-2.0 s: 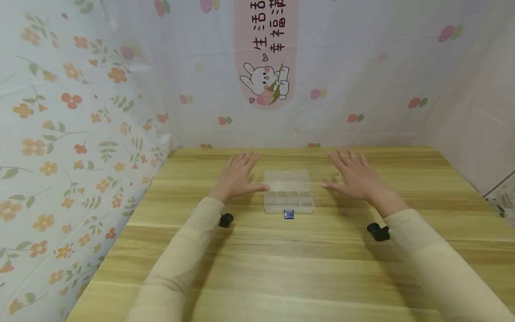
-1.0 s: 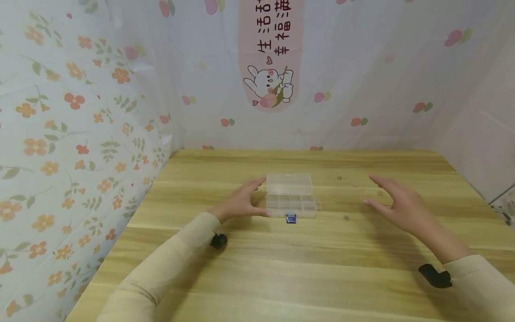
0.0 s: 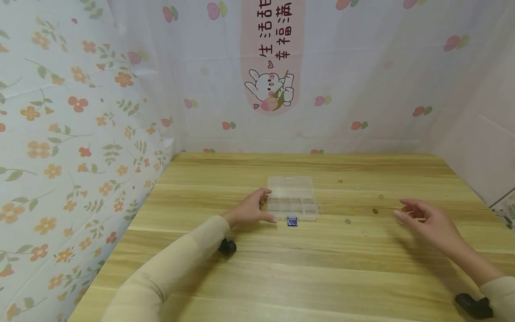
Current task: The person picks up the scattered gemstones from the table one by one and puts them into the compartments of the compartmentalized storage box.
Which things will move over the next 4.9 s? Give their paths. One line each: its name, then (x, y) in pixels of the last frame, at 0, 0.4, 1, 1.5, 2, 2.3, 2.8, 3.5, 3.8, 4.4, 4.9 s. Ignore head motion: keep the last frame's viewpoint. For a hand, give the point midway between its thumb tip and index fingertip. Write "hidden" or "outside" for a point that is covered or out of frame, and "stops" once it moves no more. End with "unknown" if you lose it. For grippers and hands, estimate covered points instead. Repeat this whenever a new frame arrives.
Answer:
pale translucent gemstone: hidden (401, 222) (401, 222) (401, 222) (400, 222) (400, 222) (400, 222) (399, 219) (393, 216) (369, 200) (340, 194)
right hand: (404, 209) (410, 213) (408, 219) (406, 221) (405, 222) (403, 221) (402, 221) (402, 220) (397, 213) (371, 201) (342, 193)

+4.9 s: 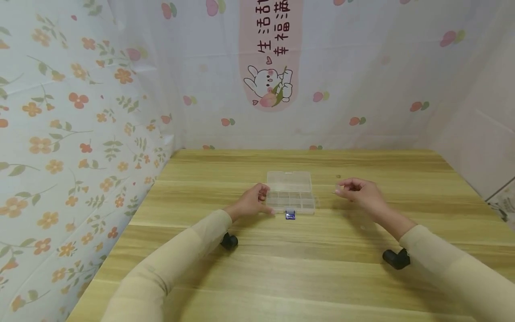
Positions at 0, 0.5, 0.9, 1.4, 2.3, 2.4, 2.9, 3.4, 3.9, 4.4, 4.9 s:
pale translucent gemstone: (339, 189) (315, 184) (300, 185) (284, 186) (272, 191) (272, 191) (272, 192) (271, 193) hidden hidden hidden
right hand: (341, 188) (317, 184) (301, 184) (285, 185) (274, 191) (274, 191) (273, 193) (274, 194) (274, 194) (279, 190) (289, 187)

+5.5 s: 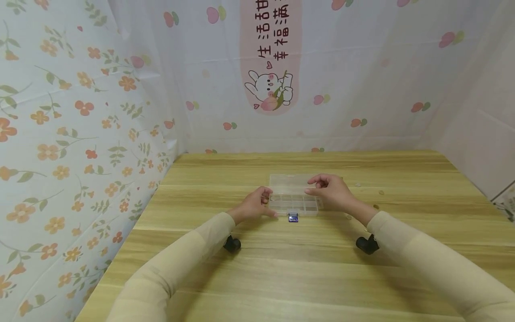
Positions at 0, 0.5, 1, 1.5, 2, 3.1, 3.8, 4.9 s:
right hand: (310, 188) (329, 189) (348, 191) (366, 195) (380, 202) (380, 208) (378, 208) (372, 200)

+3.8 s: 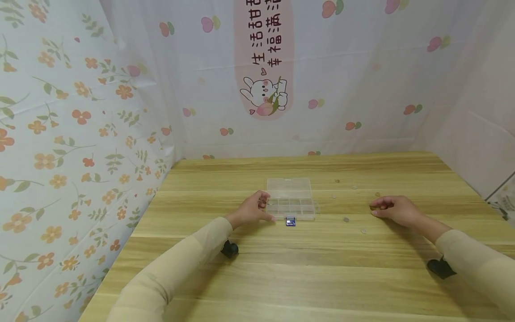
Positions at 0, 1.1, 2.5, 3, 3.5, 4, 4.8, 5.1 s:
amber gemstone: (373, 207) (366, 202) (318, 193) (300, 192) (291, 192) (284, 195) (281, 199) (281, 199)
right hand: (374, 210) (367, 202) (319, 194) (302, 193) (293, 194) (285, 197) (283, 201) (283, 202)

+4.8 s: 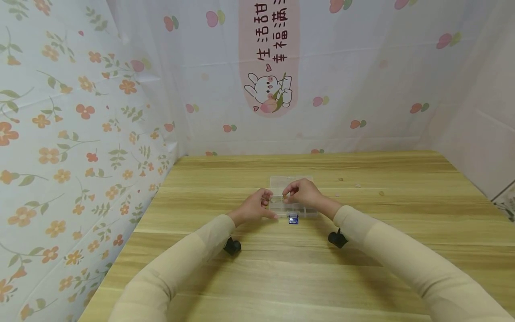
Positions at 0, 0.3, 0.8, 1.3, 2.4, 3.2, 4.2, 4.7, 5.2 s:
right hand: (287, 199) (287, 200) (287, 200) (290, 198) (319, 191) (345, 188) (380, 184) (387, 187) (384, 191)

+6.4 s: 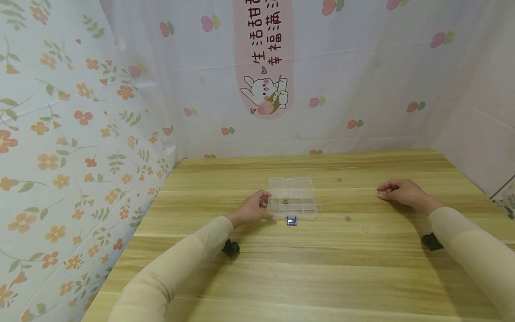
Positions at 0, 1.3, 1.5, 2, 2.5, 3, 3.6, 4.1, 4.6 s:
light tan gemstone: (380, 192) (380, 192) (379, 192) (375, 190) (366, 188) (354, 188) (338, 187) (323, 188) (313, 188)
right hand: (381, 193) (381, 192) (381, 191) (376, 189) (368, 188) (355, 188) (340, 187) (326, 189) (315, 189)

